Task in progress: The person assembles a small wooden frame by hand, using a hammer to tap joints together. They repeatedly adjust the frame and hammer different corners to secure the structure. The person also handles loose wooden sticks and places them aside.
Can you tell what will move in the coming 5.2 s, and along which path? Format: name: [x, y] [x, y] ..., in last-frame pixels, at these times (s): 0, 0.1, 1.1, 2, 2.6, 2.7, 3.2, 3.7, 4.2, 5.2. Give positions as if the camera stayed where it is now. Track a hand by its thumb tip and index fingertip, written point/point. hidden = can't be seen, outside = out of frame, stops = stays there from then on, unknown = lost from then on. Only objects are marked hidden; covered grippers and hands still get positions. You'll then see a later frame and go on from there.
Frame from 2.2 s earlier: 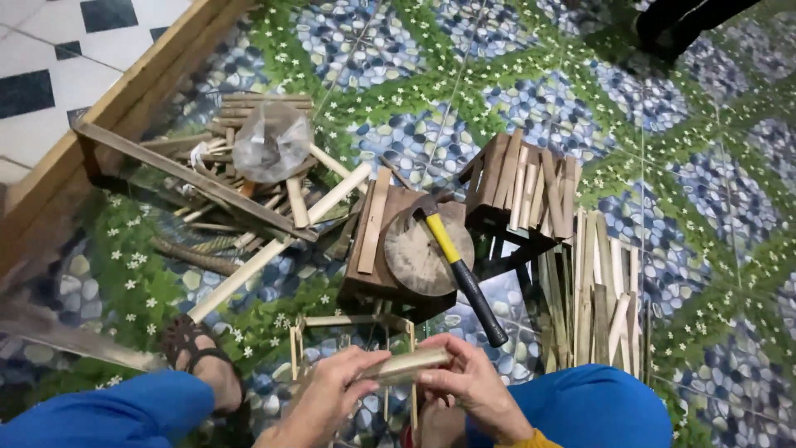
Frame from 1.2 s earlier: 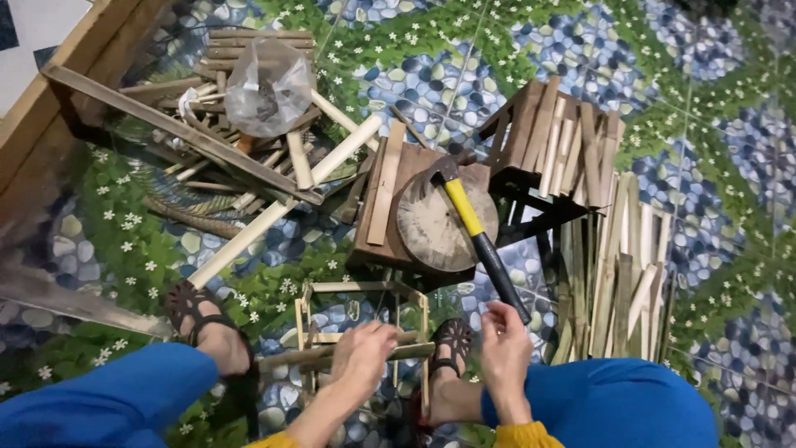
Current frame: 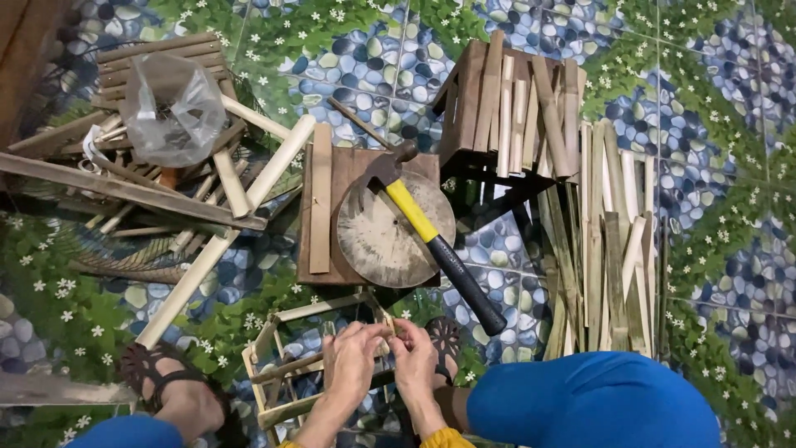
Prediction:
yellow and black claw hammer: [433, 239] [433, 239] [433, 239] [431, 240] [454, 394] [450, 387] [443, 380] [441, 379] [434, 373] [434, 237]
short bamboo crosspiece: [317, 360] [316, 362] [311, 375] [310, 362] [306, 359] [306, 347] [312, 348] [311, 350] [307, 357] [327, 343]
left hand: [377, 340]/[390, 333] [376, 343]/[387, 333] [380, 346]/[383, 336] [378, 331]/[383, 341] [380, 329]/[375, 347] [380, 327]/[380, 338] [365, 334]/[384, 327] [376, 323]/[379, 331] [361, 330]/[374, 336] [298, 333]/[300, 321]
right hand: [394, 341]/[393, 322] [392, 340]/[392, 324] [394, 340]/[394, 324] [428, 274]/[446, 242] [435, 386]/[443, 369] [430, 384]/[443, 374] [425, 382]/[429, 362] [426, 381]/[430, 370] [419, 373]/[425, 369] [415, 244]/[432, 224]

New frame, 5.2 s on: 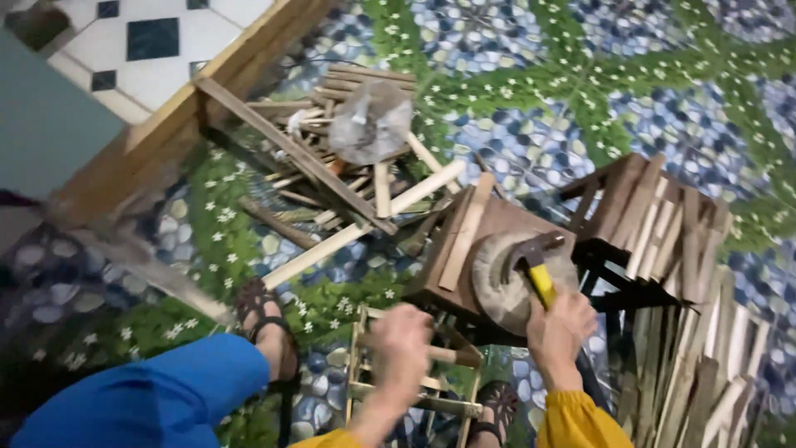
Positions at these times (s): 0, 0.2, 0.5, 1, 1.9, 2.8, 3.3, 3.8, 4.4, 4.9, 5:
yellow and black claw hammer: [549, 302] [564, 320] [564, 320] [564, 320] [564, 320] [564, 320] [568, 313] [468, 312] [315, 311] [408, 273] [472, 271]
small bamboo box frame: [413, 380] [413, 380] [400, 369] [399, 355] [401, 354] [396, 356] [405, 361] [409, 365] [419, 368] [413, 365] [412, 368]
short bamboo crosspiece: [429, 352] [429, 352] [423, 353] [420, 353] [434, 352] [426, 352] [423, 353] [446, 360] [434, 348] [446, 357] [446, 359]
left hand: [421, 329]/[424, 320] [334, 345]/[331, 326] [359, 350]/[356, 330] [355, 350]/[356, 321] [365, 347]/[362, 322] [369, 352]/[360, 327] [353, 321]/[365, 336] [368, 319]/[376, 325] [383, 325]/[389, 323] [380, 324]/[385, 330] [374, 319]/[380, 327]
right hand: [534, 301]/[557, 290] [424, 345]/[424, 335] [377, 353]/[371, 338] [375, 349]/[369, 339] [389, 346]/[385, 332] [425, 324]/[428, 305] [558, 324]/[578, 302] unknown

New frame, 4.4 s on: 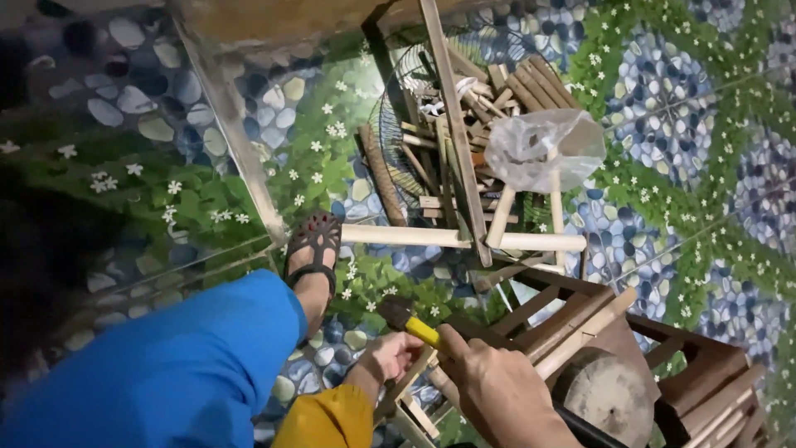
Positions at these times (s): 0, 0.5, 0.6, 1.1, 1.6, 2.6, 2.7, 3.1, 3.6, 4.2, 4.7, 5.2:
yellow and black claw hammer: [448, 345] [563, 372] [610, 402] outside stops
small bamboo box frame: [429, 401] [439, 405] [443, 411] [455, 418] [459, 423] [459, 421] [461, 423] [464, 428] [434, 412] [435, 411] [455, 426] [464, 447]
short bamboo crosspiece: [450, 388] [474, 417] [478, 423] [480, 418] [486, 418] [485, 421] [487, 422] [495, 428] hidden hidden [496, 425] [490, 423]
left hand: [420, 339]/[426, 341] [432, 347]/[431, 355] [433, 342]/[432, 352] [437, 349]/[441, 363] [437, 353]/[442, 361] [446, 352]/[439, 351] [452, 354]/[440, 337] [445, 367]/[453, 353] [446, 361]/[455, 351] [446, 361]/[456, 351] [445, 384]/[460, 357] [459, 377]/[444, 347]
right hand: [434, 375]/[446, 336] [555, 394]/[568, 352] [595, 414]/[619, 385] [556, 435]/[563, 406] [471, 409]/[469, 390] [462, 404]/[461, 384] [464, 405]/[464, 385] [458, 389]/[457, 370] [458, 377]/[452, 371] [457, 377]/[452, 372] [454, 372]/[450, 367] outside

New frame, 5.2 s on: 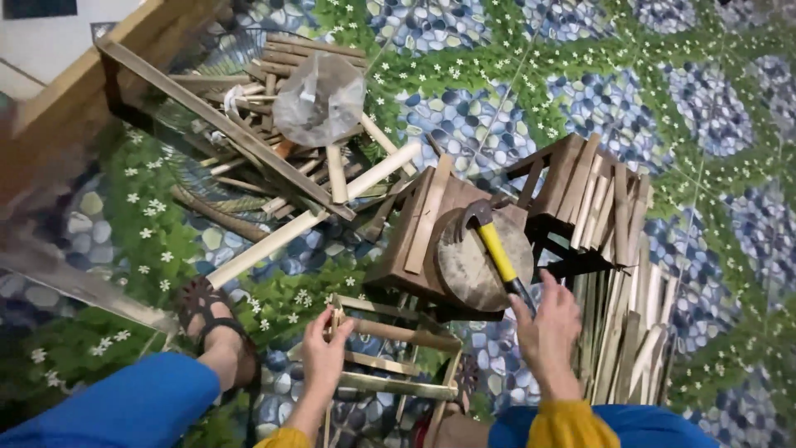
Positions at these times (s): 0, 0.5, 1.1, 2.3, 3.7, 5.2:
yellow and black claw hammer: [509, 277] [509, 277] [509, 277] [521, 315] [403, 382] [517, 298]
small bamboo box frame: [392, 367] [395, 367] [397, 372] [393, 367] [400, 368] [394, 391]
short bamboo crosspiece: [402, 335] [407, 330] [409, 336] [407, 335] [412, 342] [399, 402]
left hand: [349, 321]/[333, 308] [358, 325]/[341, 310] [358, 324]/[342, 309] [358, 327]/[341, 310] [338, 326]/[336, 327] [337, 375]/[323, 357]
right hand: [512, 297]/[545, 274] [464, 335]/[452, 346] [455, 374]/[461, 338] [506, 317]/[502, 312] [396, 388]/[404, 381] [469, 365]/[454, 379]

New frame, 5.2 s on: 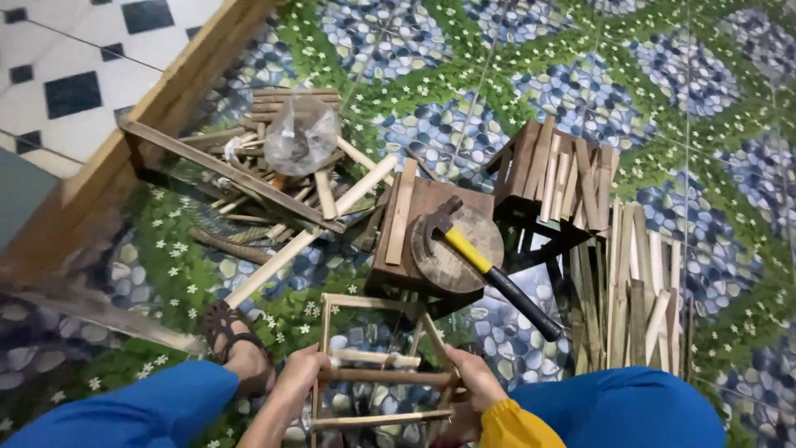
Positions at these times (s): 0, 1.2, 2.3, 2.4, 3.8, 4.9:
small bamboo box frame: [383, 367] [368, 388] [323, 370] [327, 360] [371, 369] [366, 370]
left hand: [327, 356]/[319, 346] [307, 374]/[305, 331] [252, 386]/[252, 380] [263, 391]/[264, 387] [316, 324]/[320, 324] [321, 359]/[298, 319]
right hand: [448, 336]/[441, 353] [420, 363]/[427, 345] [366, 312]/[348, 297] [358, 301]/[344, 284] [422, 331]/[422, 324] [411, 351]/[428, 306]

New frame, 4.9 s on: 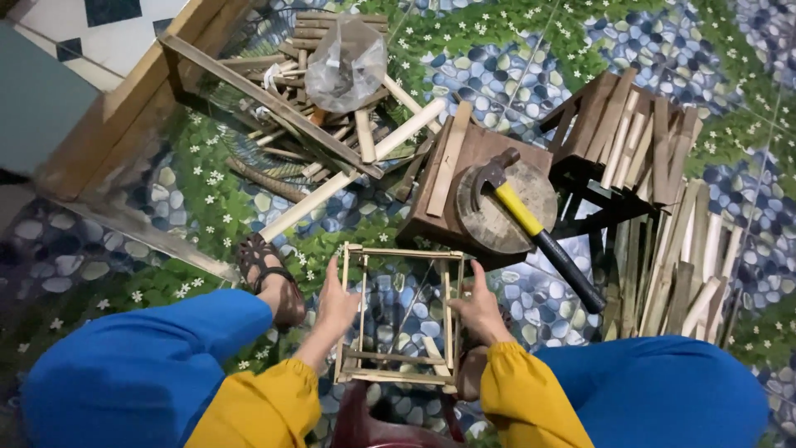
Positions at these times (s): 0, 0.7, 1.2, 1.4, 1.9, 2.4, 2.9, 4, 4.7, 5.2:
small bamboo box frame: [400, 317] [402, 318] [393, 311] [393, 316] [393, 323] [397, 317] [385, 333] [381, 289] [408, 300] [408, 303]
left hand: [356, 300]/[336, 259] [358, 328]/[334, 292] [338, 339]/[340, 329] [334, 336]/[339, 332] [338, 365]/[329, 340] [328, 315]/[321, 305] [327, 329]/[328, 339] [362, 331]/[369, 325] [349, 296]/[322, 296] [362, 321]/[357, 326]
right hand: [448, 304]/[469, 262] [448, 340]/[465, 306] [444, 357]/[448, 334] [451, 353]/[450, 335] [453, 364]/[464, 357] [452, 336]/[455, 314] [456, 337]/[447, 296] [434, 239]/[418, 235] [480, 326]/[480, 329] [440, 328]/[449, 338]

